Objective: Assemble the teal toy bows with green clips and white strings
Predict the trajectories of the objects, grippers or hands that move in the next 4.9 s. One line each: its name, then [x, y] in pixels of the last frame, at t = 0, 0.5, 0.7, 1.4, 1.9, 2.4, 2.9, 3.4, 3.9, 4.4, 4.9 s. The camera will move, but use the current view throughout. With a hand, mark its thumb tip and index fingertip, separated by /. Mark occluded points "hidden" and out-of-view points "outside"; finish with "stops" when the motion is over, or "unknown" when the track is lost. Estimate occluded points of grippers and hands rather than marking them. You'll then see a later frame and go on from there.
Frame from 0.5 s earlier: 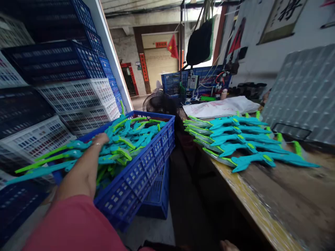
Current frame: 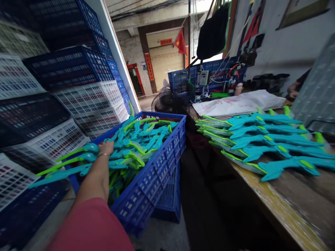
teal toy bow: [109, 144] [159, 122] [238, 175] outside outside outside outside outside outside outside outside
left hand: [119, 143]/[116, 140] [164, 128]/[167, 131] [233, 189]/[239, 201] outside outside outside outside outside outside outside outside

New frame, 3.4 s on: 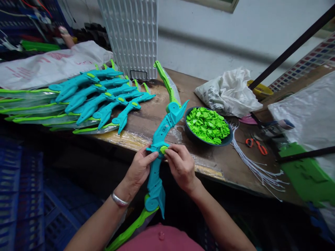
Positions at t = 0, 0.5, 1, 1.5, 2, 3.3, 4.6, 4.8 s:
teal toy bow: [158, 150] [157, 153] [157, 161] [155, 155] [152, 152] [61, 218] [111, 207] [110, 206]
green plastic clip: [164, 150] [164, 154] [162, 163] [159, 156] [155, 153] hidden hidden hidden
green plastic clip: hidden hidden hidden hidden hidden [106, 206] [120, 201] [115, 200]
left hand: [161, 151]/[159, 145] [163, 153]/[161, 147] [163, 164]/[159, 157] [159, 154]/[153, 149] [156, 151]/[148, 144] [58, 159]/[85, 174] [112, 173]/[122, 175] [113, 165]/[122, 171]
right hand: [168, 155]/[163, 151] [167, 156]/[167, 149] [161, 165]/[165, 161] [182, 134]/[182, 136] [196, 122]/[199, 121] [116, 227]/[106, 231] [121, 235]/[112, 223] outside/[109, 222]

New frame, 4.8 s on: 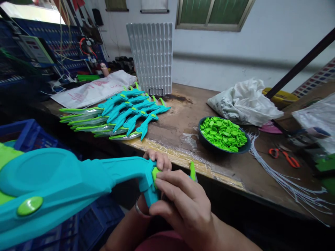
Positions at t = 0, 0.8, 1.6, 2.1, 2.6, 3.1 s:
teal toy bow: [151, 180] [161, 140] [203, 200] [192, 199] [199, 195] [209, 206]
green plastic clip: [156, 174] [158, 149] [200, 205] [190, 200] [199, 196] [210, 207]
white string: hidden hidden hidden hidden [284, 178] [223, 182]
left hand: [151, 155]/[153, 162] [139, 119]/[158, 128] [210, 190]/[201, 196] [200, 187]/[191, 194] [200, 195]/[198, 189] [210, 211]/[211, 206]
right hand: [152, 211]/[154, 186] [162, 159]/[170, 134] [197, 213]/[205, 221] [260, 185]/[257, 189] [274, 177]/[275, 179] [216, 201]/[208, 202]

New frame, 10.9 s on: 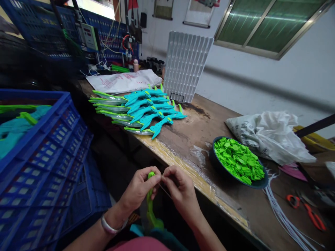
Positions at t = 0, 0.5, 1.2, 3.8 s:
teal toy bow: [156, 236] [156, 238] [156, 237] [164, 120]
white string: [164, 190] [159, 180] [159, 176] [144, 116]
right hand: [164, 176]/[165, 181] [163, 179]/[159, 180] [161, 179]/[158, 178] [161, 194]/[164, 196]

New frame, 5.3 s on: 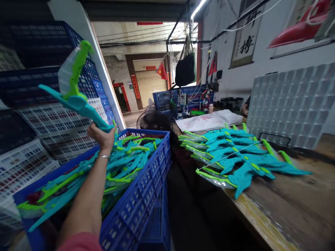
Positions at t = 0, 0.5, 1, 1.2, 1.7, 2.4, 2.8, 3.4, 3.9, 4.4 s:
teal toy bow: [105, 128] [106, 116] [217, 169] outside outside outside outside outside outside outside
left hand: [117, 127]/[100, 122] [123, 114]/[114, 111] [237, 159]/[222, 158] [327, 249]/[298, 241] outside outside outside outside outside outside

